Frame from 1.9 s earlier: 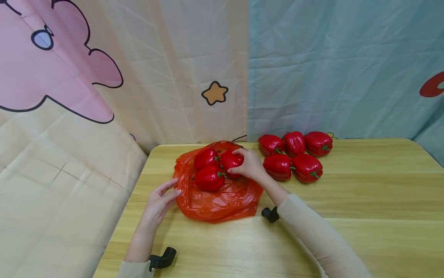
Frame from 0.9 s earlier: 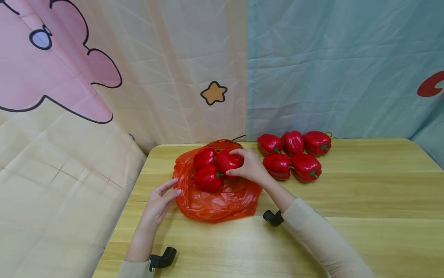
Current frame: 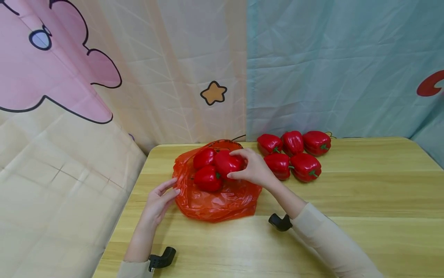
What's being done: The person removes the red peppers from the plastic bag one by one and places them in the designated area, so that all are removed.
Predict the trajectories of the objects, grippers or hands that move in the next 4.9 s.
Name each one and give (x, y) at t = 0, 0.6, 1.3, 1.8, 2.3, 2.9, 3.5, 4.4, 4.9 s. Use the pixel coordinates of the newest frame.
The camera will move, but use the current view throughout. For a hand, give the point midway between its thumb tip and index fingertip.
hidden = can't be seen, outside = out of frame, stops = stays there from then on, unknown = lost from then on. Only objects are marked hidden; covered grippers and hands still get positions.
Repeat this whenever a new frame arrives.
red bell pepper: (229, 164) (240, 163) (258, 158) (269, 161) (279, 159) (298, 161) (318, 164) (338, 172) (341, 176)
right hand: (227, 165) (239, 165) (260, 160) (270, 161) (281, 161) (300, 161) (321, 164) (343, 172) (346, 175)

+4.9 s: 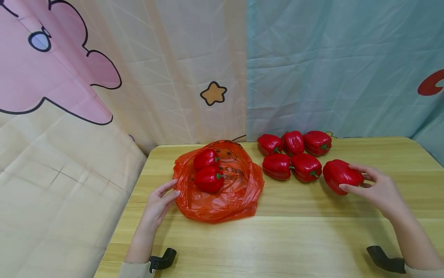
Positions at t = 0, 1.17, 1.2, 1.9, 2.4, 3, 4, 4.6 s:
red bell pepper: (342, 177) (338, 170) (337, 170) (335, 165) stops
right hand: (347, 176) (340, 167) (340, 166) (336, 162) (336, 161) (337, 151) (290, 142) (254, 146)

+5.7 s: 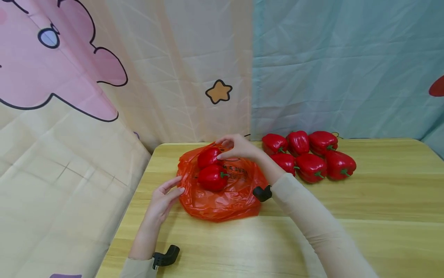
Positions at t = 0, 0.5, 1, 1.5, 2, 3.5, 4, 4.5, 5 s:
red bell pepper: (213, 178) (213, 178) (213, 178) (212, 178) (212, 178) (227, 174) (244, 174) (259, 179) (273, 184)
right hand: (215, 151) (209, 158) (209, 169) (210, 176) (211, 176) (230, 172) (250, 174) (266, 177) (279, 182)

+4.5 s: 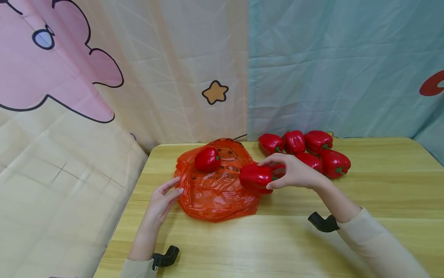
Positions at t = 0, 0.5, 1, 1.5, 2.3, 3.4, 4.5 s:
red bell pepper: (256, 178) (269, 183) (278, 187) (284, 192) (285, 191) stops
right hand: (262, 176) (276, 181) (285, 186) (289, 192) (290, 190) (278, 168) (234, 146)

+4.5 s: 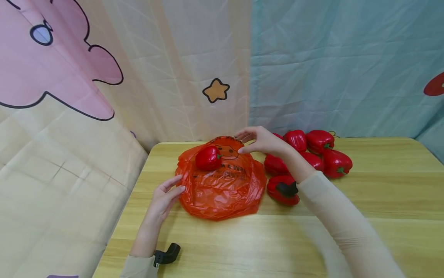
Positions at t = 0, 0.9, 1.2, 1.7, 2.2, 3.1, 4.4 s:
right hand: (236, 145) (211, 150) (211, 151) (209, 154) (209, 156) (208, 160) (214, 154)

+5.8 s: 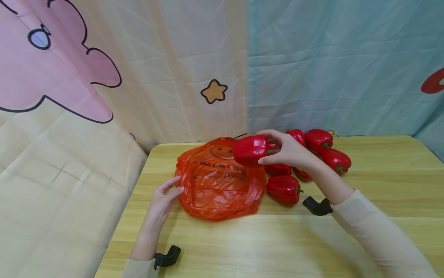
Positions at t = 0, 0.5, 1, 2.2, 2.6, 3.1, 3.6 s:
red bell pepper: (251, 151) (268, 154) (282, 160) (314, 176) (324, 181) (323, 190) (321, 192)
right hand: (256, 147) (275, 151) (291, 156) (326, 173) (334, 179) (333, 188) (330, 190)

